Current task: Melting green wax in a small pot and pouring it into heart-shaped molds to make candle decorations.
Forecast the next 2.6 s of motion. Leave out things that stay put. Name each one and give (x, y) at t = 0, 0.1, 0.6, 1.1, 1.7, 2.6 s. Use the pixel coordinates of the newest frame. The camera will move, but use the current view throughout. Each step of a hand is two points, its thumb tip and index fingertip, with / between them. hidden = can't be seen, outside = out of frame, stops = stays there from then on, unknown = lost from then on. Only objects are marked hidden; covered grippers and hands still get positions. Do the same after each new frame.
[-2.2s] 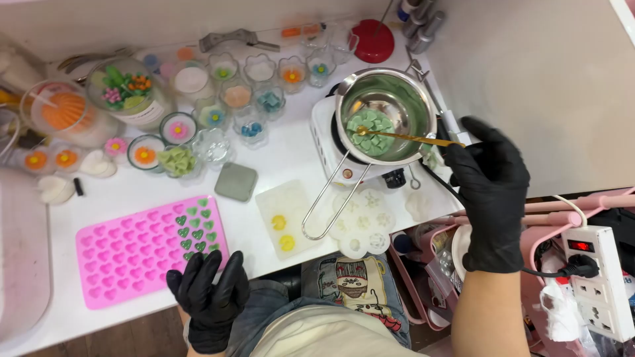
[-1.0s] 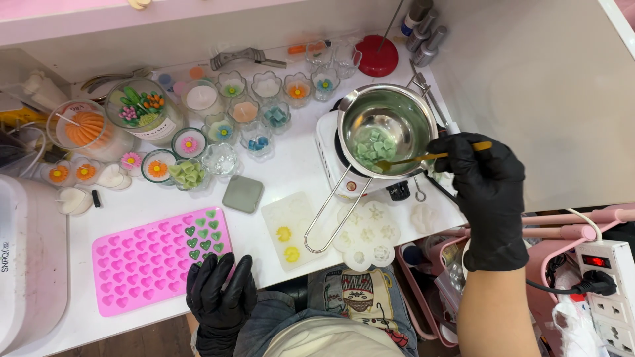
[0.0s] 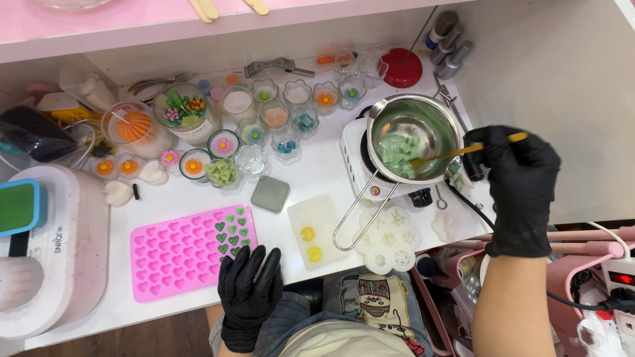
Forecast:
long gold stirring spoon: (470, 149) (472, 138) (448, 135) (454, 147) (450, 142) (453, 157)
right hand: (483, 134)/(468, 141) (493, 123)/(481, 125) (484, 119)/(466, 122) (482, 128)/(463, 133) (477, 133)/(464, 131) (496, 133)/(470, 141)

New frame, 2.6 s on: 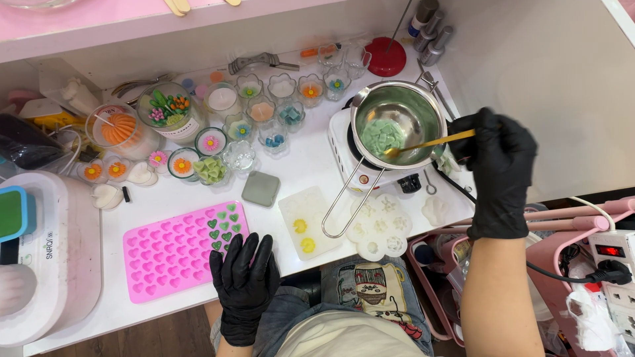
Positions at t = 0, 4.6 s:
long gold stirring spoon: (439, 142) (427, 115)
left hand: (267, 255)/(266, 240) (270, 289)/(259, 276)
right hand: (478, 115)/(454, 125) outside

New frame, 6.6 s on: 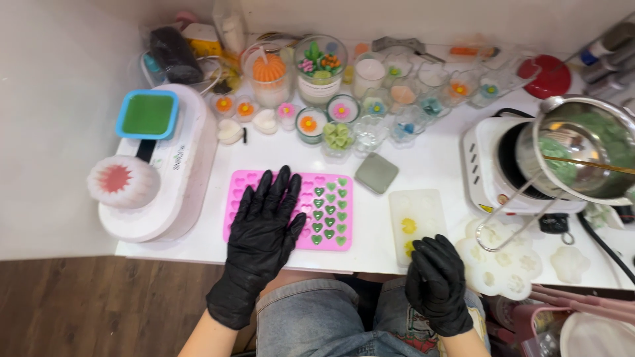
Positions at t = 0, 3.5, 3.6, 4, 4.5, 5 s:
long gold stirring spoon: (601, 166) hidden hidden outside (621, 155) outside

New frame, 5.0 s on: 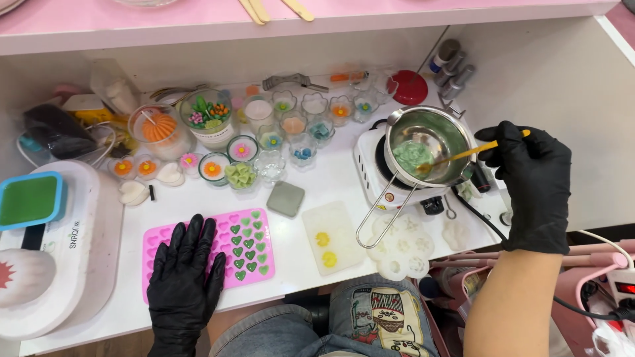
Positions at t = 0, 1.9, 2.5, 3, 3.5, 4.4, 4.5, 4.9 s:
long gold stirring spoon: (475, 151) (441, 144) stops
small light-green wax succulent: (212, 124) hidden (215, 111) (291, 236) (314, 243) (317, 253) (312, 253) (208, 158)
left hand: (222, 258)/(208, 222) (214, 110)/(213, 101) (224, 107)/(217, 105) (302, 246)/(277, 244) (317, 273)/(291, 237) (316, 273)/(299, 241) (314, 271)/(296, 240) (224, 174)/(199, 147)

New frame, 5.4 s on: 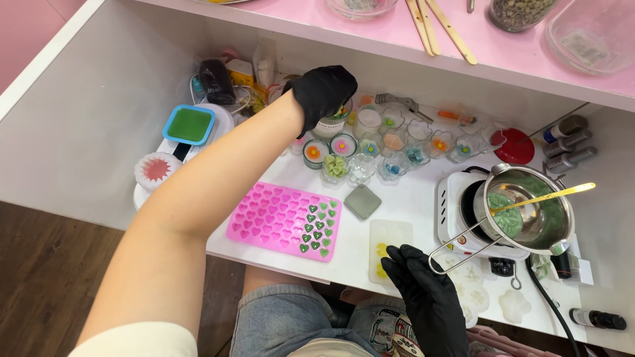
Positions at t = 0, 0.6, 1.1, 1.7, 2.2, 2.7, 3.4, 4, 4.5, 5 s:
small light-green wax succulent: (329, 125) (330, 118) (329, 116) (331, 114) (333, 113) (335, 91) (330, 118) stops
left hand: (340, 97)/(344, 94) (336, 106)/(337, 103) (333, 109)/(330, 103) (336, 104)/(339, 102) (332, 110)/(334, 103) (332, 95)/(343, 89) (331, 114)/(325, 106) (330, 110)/(327, 105) (332, 106)/(329, 98) (318, 102)/(320, 103)
right hand: (417, 268)/(405, 252) (437, 274)/(429, 259) (438, 275)/(431, 261) (436, 276)/(431, 262) (421, 284)/(425, 265) (416, 287)/(423, 267) (412, 291)/(417, 273) (417, 290)/(422, 270) (419, 290)/(423, 269) (413, 289)/(419, 270)

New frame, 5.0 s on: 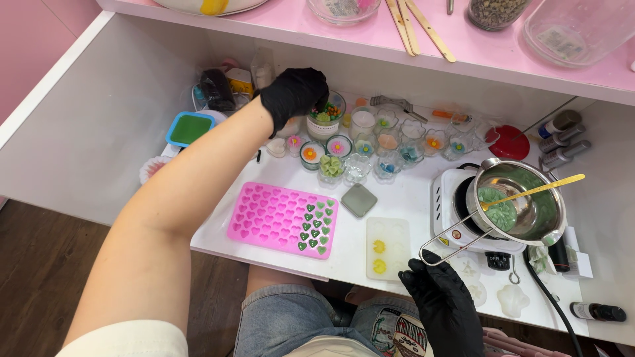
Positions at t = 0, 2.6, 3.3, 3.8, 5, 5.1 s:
long gold stirring spoon: (533, 190) (533, 190) (533, 190) (533, 190) (562, 216) (558, 217)
left hand: (314, 104)/(317, 104) (328, 107)/(324, 102) (300, 207)/(301, 194) (282, 253)/(274, 231) (280, 249)/(272, 230) (283, 243)/(276, 227)
right hand: (412, 283)/(418, 264) outside/(421, 341) (583, 330)/(577, 314) (593, 191)/(585, 185) (601, 208)/(577, 210) (599, 210)/(574, 210)

